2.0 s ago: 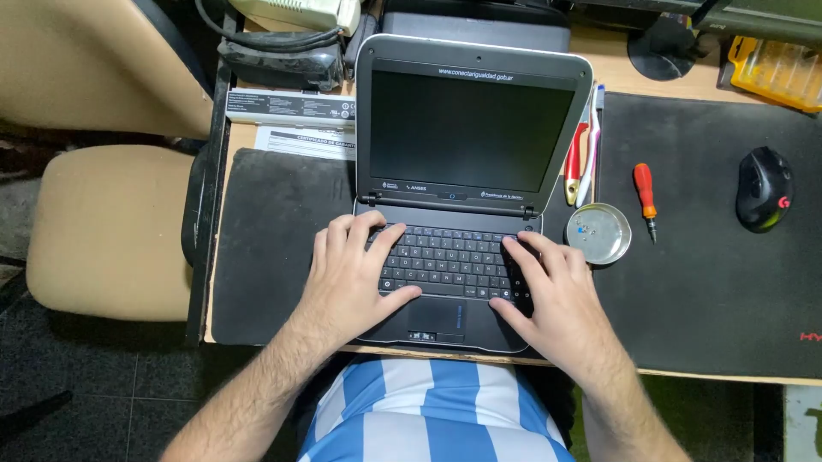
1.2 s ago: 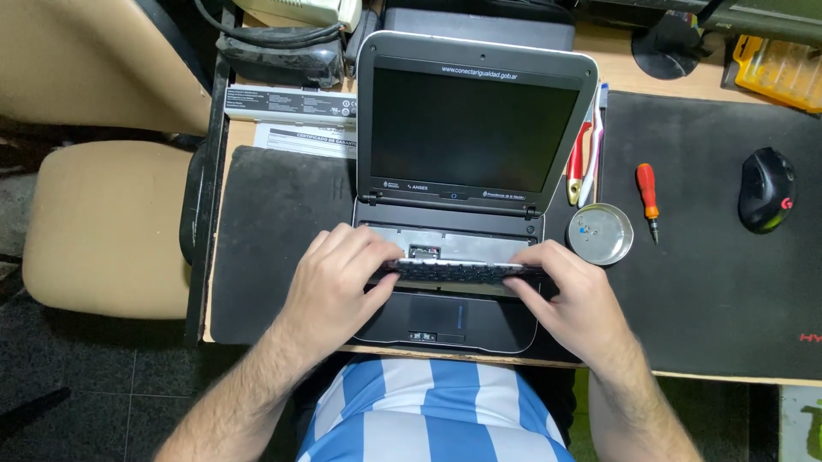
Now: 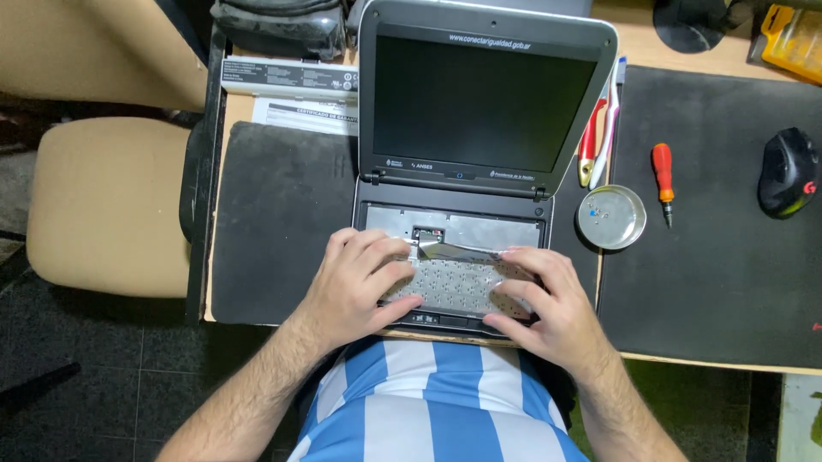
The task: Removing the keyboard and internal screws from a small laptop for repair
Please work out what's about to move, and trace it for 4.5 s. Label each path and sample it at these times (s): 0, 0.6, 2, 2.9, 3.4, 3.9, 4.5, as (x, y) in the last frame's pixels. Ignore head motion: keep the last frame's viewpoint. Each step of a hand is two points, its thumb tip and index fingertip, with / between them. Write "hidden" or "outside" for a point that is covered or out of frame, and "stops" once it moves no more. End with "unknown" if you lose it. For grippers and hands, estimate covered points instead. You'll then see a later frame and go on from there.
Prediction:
red-orange screwdriver: (664, 182) (664, 182) (444, 200) (459, 195) (464, 205) (469, 200) (475, 201)
left hand: (420, 300)/(410, 270) (437, 266)/(427, 238) (441, 314)/(436, 263) (440, 316)/(435, 264) (441, 315)/(434, 266) (441, 314)/(433, 266) (435, 312)/(441, 254)
right hand: (485, 319)/(498, 289) (659, 201)/(678, 183) (434, 215)/(450, 175) (445, 212)/(459, 174) (452, 219)/(468, 184) (454, 214)/(468, 178) (457, 214)/(474, 175)

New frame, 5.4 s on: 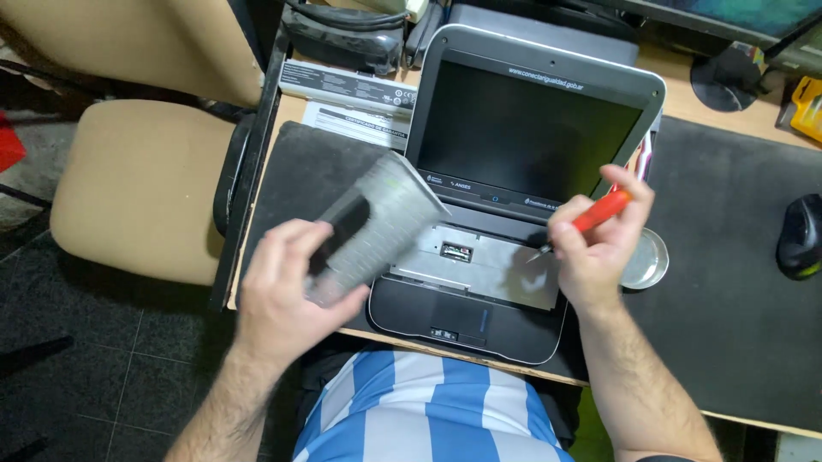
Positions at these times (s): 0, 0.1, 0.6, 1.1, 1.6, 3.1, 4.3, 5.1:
black laptop keyboard: (372, 231) (332, 213) (306, 180) (299, 168) (294, 180) stops
red-orange screwdriver: (584, 221) (564, 227) (519, 242) (509, 247) (508, 247) (513, 243) (497, 237) (487, 240)
left hand: (365, 290)/(324, 225) (338, 268)/(285, 215) (323, 218)/(280, 185) (319, 207)/(288, 185) (425, 248)/(416, 213) (437, 248)/(451, 192) (412, 239)/(428, 212) (421, 249)/(435, 218)
right hand: (560, 219)/(603, 178) (538, 228)/(573, 187) (495, 248)/(516, 202) (486, 252)/(500, 206) (488, 255)/(496, 200) (494, 251)/(507, 200) (480, 243)/(501, 223) (473, 243)/(490, 228)

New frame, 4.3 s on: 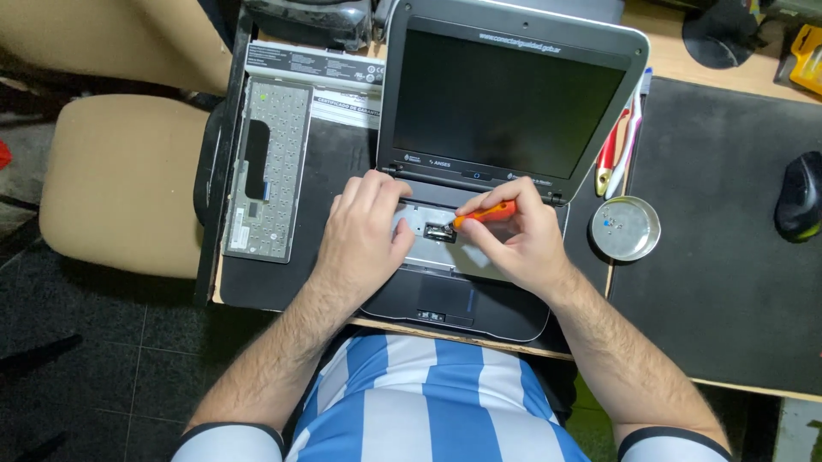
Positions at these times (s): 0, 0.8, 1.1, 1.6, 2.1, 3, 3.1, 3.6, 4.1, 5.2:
red-orange screwdriver: (480, 216) (470, 219) (472, 219) (473, 220) (473, 219) (504, 209) (507, 209) (497, 213) (475, 220) (508, 211)
silver metal cover plate: (457, 245) (457, 245) (457, 245) (457, 245) (457, 245) (457, 245) (457, 245) (457, 245) (448, 247) (251, 203)
left hand: (395, 223)/(409, 194) (404, 232)/(417, 199) (404, 232)/(415, 199) (403, 232)/(416, 198) (403, 231)/(417, 199) (418, 231)/(422, 181) (416, 232)/(423, 183) (413, 230)/(424, 188) (393, 222)/(403, 180) (232, 248)/(244, 222)
right hand: (463, 223)/(484, 201) (457, 223)/(474, 207) (459, 221)/(475, 207) (458, 223)/(475, 208) (459, 223)/(474, 209) (489, 209)/(517, 179) (492, 210)/(523, 177) (481, 208)/(504, 193) (459, 222)/(472, 212) (501, 199)/(520, 179)

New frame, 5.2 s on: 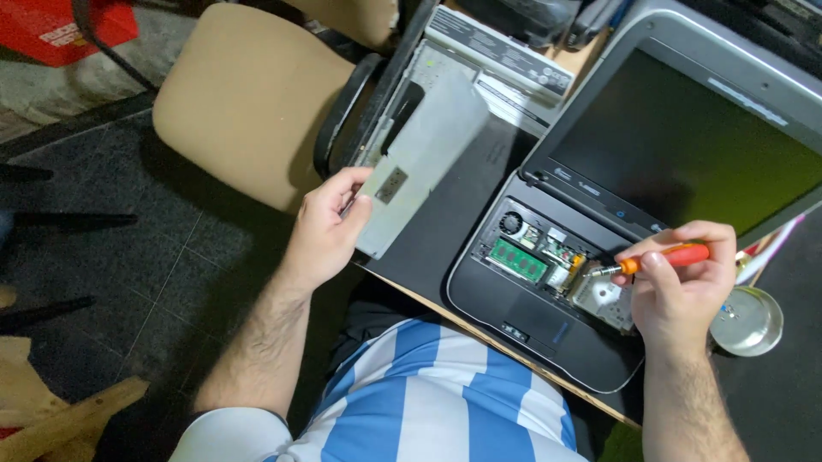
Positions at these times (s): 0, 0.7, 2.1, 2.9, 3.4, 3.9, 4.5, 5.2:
black laptop keyboard: (401, 113) (401, 113) (408, 109) (413, 153) (416, 135) (423, 132) (418, 141) (418, 141)
red-orange screwdriver: (649, 262) (639, 260) (643, 260) (638, 260) (636, 257) (637, 258) (667, 256) (666, 248)
silver metal cover plate: (419, 164) (411, 134) (430, 79) hidden hidden hidden hidden hidden
left hand: (367, 197)/(385, 176) (412, 194)/(412, 173) (409, 159)/(406, 119) (397, 166)/(379, 116) (425, 185)/(414, 139) (444, 193)/(430, 142) (641, 253)/(597, 246) (618, 229)/(627, 231)
right hand: (647, 247)/(677, 235) (637, 246)/(663, 235) (636, 248)/(659, 239) (630, 249)/(654, 238) (623, 248)/(654, 228) (617, 253)/(648, 229) (643, 251)/(685, 219) (648, 249)/(684, 231)

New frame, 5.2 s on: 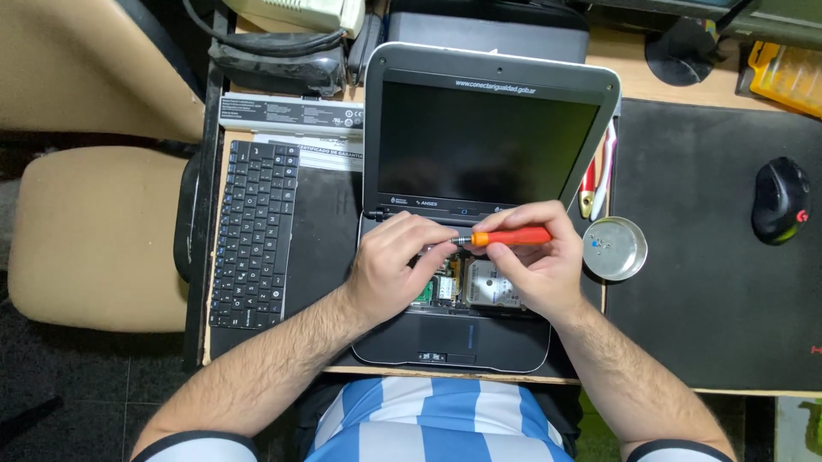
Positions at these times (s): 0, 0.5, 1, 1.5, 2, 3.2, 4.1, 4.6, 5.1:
red-orange screwdriver: (500, 237) (490, 239) (536, 238) (596, 236) (606, 232) (627, 300) (587, 373) (595, 345) (452, 256)
small gray laptop: (457, 218) (457, 218) (457, 218) (457, 218) (457, 218) (463, 316) (464, 384) (463, 397) (462, 398)
left hand: (453, 240)/(460, 239) (445, 238)/(445, 237) (457, 246)/(454, 215) (405, 194)/(382, 193) (404, 187)/(380, 172) (343, 264)/(356, 250) (374, 354)/(371, 330) (399, 312)/(402, 294) (392, 293)/(392, 273)
right hand: (490, 241)/(510, 214) (481, 247)/(494, 239) (514, 244)/(530, 232) (581, 234)/(576, 233) (585, 229)/(590, 215) (581, 291)/(615, 299) (558, 368)/(574, 379) (569, 349)/(577, 334) (441, 255)/(432, 237)

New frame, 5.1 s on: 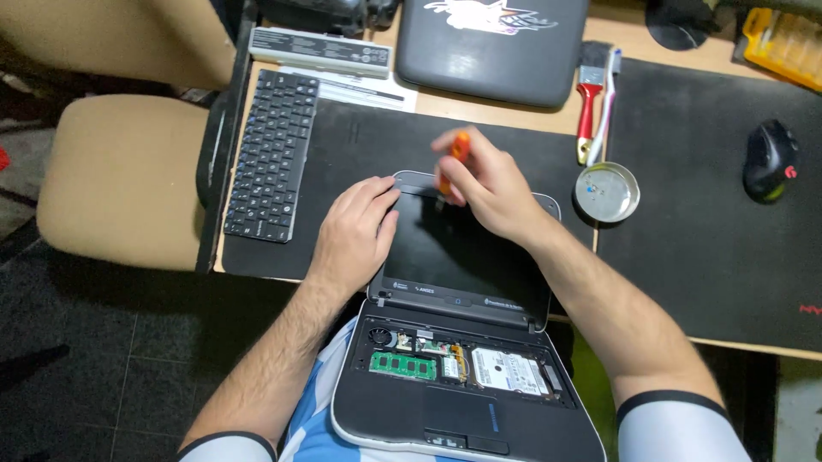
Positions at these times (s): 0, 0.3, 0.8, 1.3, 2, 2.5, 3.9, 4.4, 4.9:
red-orange screwdriver: (453, 164) (420, 137) (408, 161) (410, 162) (406, 157) (403, 169) (406, 153) (432, 142) (421, 150)
right hand: (444, 161)/(437, 148) (407, 145)/(419, 106) (390, 157)/(382, 141) (397, 153)/(405, 144) (405, 148)/(406, 130) (402, 146)/(402, 145) (417, 137)/(397, 117) (432, 134)/(428, 125) (418, 145)/(418, 136)

